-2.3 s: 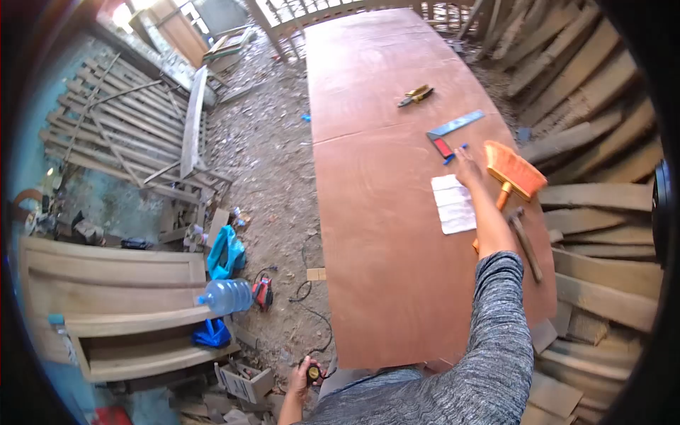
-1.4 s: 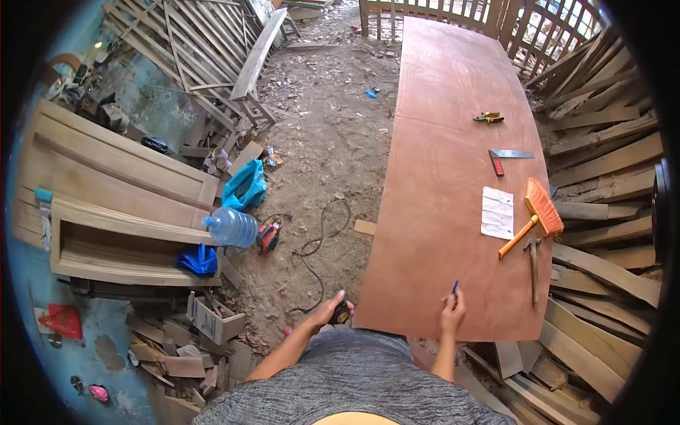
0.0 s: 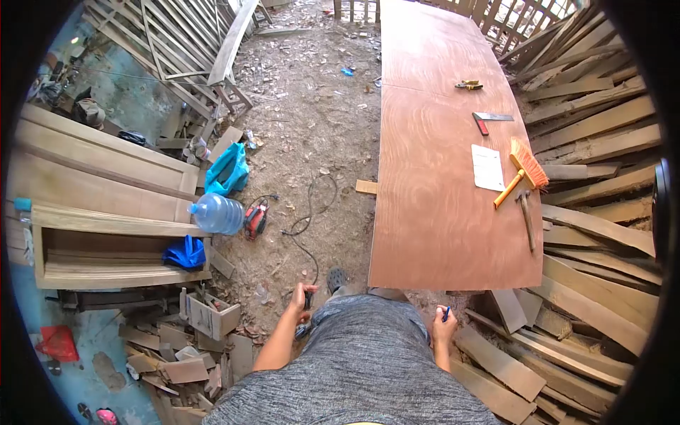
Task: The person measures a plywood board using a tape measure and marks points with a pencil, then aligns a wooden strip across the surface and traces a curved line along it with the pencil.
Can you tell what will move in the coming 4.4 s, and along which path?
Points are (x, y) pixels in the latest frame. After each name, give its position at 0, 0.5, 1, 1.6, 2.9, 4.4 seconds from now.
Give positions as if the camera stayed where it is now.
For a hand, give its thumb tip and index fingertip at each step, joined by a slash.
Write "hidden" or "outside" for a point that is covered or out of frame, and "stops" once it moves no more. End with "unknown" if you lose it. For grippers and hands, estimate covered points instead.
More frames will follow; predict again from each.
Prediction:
tape measure with yellow blade: (307, 300) (303, 329) (314, 306) (400, 282) (470, 299) (455, 307)
blue pencil: (445, 314) (448, 316) (453, 304) (438, 284) (476, 292) (462, 302)
large reddish plywood board: (446, 127) (446, 127) (446, 127) (446, 127) (461, 149) (457, 137)
left hand: (302, 281)/(316, 284) (296, 308)/(311, 319) (311, 289)/(323, 294) (404, 264)/(411, 267) (382, 268)/(382, 270) (361, 261)/(361, 261)
right hand: (439, 308)/(439, 307) (442, 309)/(441, 309) (448, 296)/(445, 297) (422, 293)/(431, 272) (471, 309)/(466, 290) (456, 315)/(454, 297)

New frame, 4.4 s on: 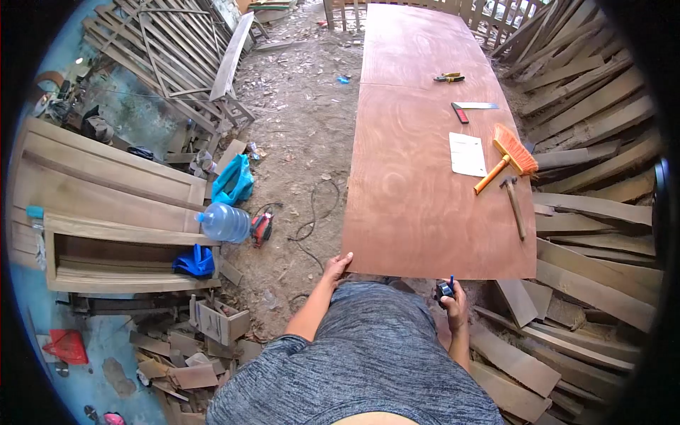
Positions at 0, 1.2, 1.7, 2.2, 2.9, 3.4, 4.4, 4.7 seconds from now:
tape measure with yellow blade: (444, 290) (412, 289) (413, 290) (419, 294) (422, 284) (411, 275) (365, 284) (354, 296)
blue pencil: (452, 285) (419, 282) (420, 283) (427, 287) (430, 279) (418, 266) (361, 273) (348, 282)
large reddish plywood board: (429, 122) (424, 127) (425, 126) (426, 122) (438, 125) (423, 151) stops
left hand: (352, 252)/(353, 253) (347, 271)/(339, 248) (345, 257)/(339, 255) (344, 253)/(346, 253) (351, 267)/(346, 252) (349, 260)/(343, 253) (355, 284)/(362, 280) (346, 291)/(346, 291)
right hand: (445, 298)/(443, 281) (410, 298)/(411, 281) (411, 299)/(412, 281) (417, 303)/(419, 284) (422, 290)/(418, 278) (408, 272)/(405, 268) (356, 294)/(364, 269) (342, 303)/(350, 281)

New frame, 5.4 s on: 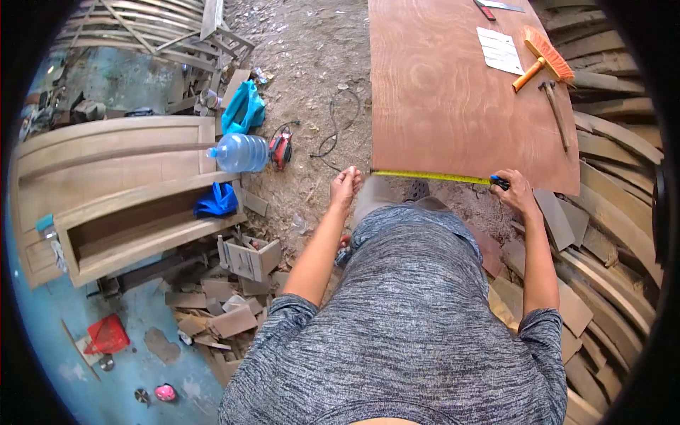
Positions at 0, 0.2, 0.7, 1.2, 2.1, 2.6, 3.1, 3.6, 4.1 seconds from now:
tape measure with yellow blade: (498, 183) (501, 180) (491, 177) (493, 177) (506, 181) (525, 181) stops
blue pencil: (497, 178) (499, 175) (489, 173) (490, 173) (505, 174) (522, 175) stops
left hand: (353, 168)/(356, 169) (352, 180)/(355, 178) (362, 179)/(365, 168) (369, 170)/(369, 167) stops
right hand: (496, 187)/(498, 177) (497, 185)/(497, 175) (488, 182)/(487, 173) (489, 182)/(488, 171) (503, 184)/(503, 172) (519, 187)/(522, 177) (521, 184)/(523, 175) stops

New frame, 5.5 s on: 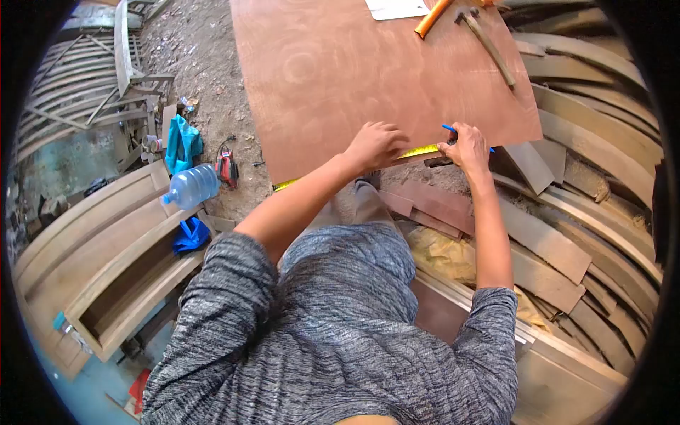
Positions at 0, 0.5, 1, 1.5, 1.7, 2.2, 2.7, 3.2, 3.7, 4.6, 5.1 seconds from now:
tape measure with yellow blade: (452, 139) (451, 142) (450, 146) (457, 154) stops
blue pencil: (459, 134) (458, 133) (454, 128) (465, 179) (439, 181) (428, 171) stops
left hand: (405, 153)/(405, 141) (432, 147)/(433, 141) (430, 144)/(430, 137) (430, 148)/(432, 143) (428, 148)/(432, 142) (430, 145)/(432, 139) stops
right hand: (443, 145)/(455, 137) (444, 144)/(456, 135) (438, 141)/(450, 123) (475, 161)/(444, 159) (444, 163)/(419, 172) (412, 162)/(413, 159) (404, 161)/(413, 161) stops

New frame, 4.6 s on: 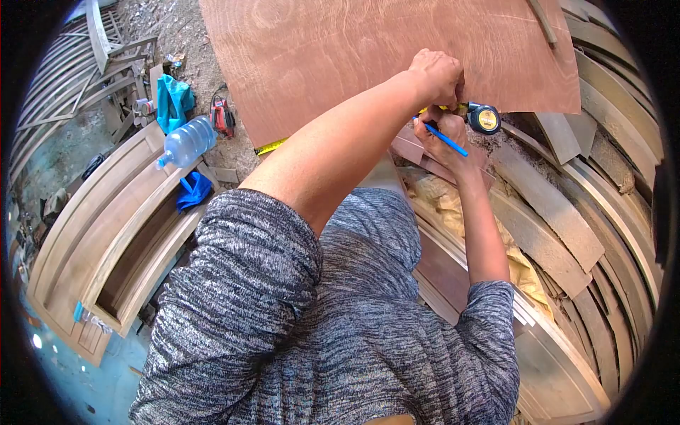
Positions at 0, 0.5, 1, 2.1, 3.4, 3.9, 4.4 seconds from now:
blue pencil: (443, 138) (443, 138) (443, 137) (443, 137) (443, 137) (442, 136) (465, 148)
right hand: (416, 122)/(425, 122) (414, 122)/(424, 122) (413, 121)/(423, 121) (415, 120)/(424, 121) (414, 120)/(424, 120) (411, 120)/(423, 119) (435, 124)/(442, 122)

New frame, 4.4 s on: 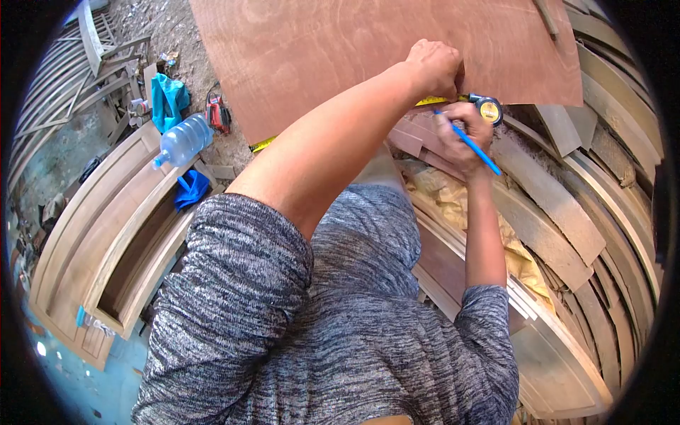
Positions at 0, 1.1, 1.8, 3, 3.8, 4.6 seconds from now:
tape measure with yellow blade: (488, 110) (476, 98) (475, 102) (483, 108) (286, 52) hidden
blue pencil: (469, 142) (488, 107) (486, 110) (497, 115) (301, 61) hidden
left hand: (448, 95)/(453, 84) (263, 143)/(253, 133) (264, 144)/(252, 138) (264, 154)/(259, 149) (167, 130)/(171, 124) outside
right hand: (438, 118)/(444, 116) (462, 97)/(475, 88) (462, 101)/(474, 95) (469, 110)/(483, 103) (269, 60)/(280, 49) unknown

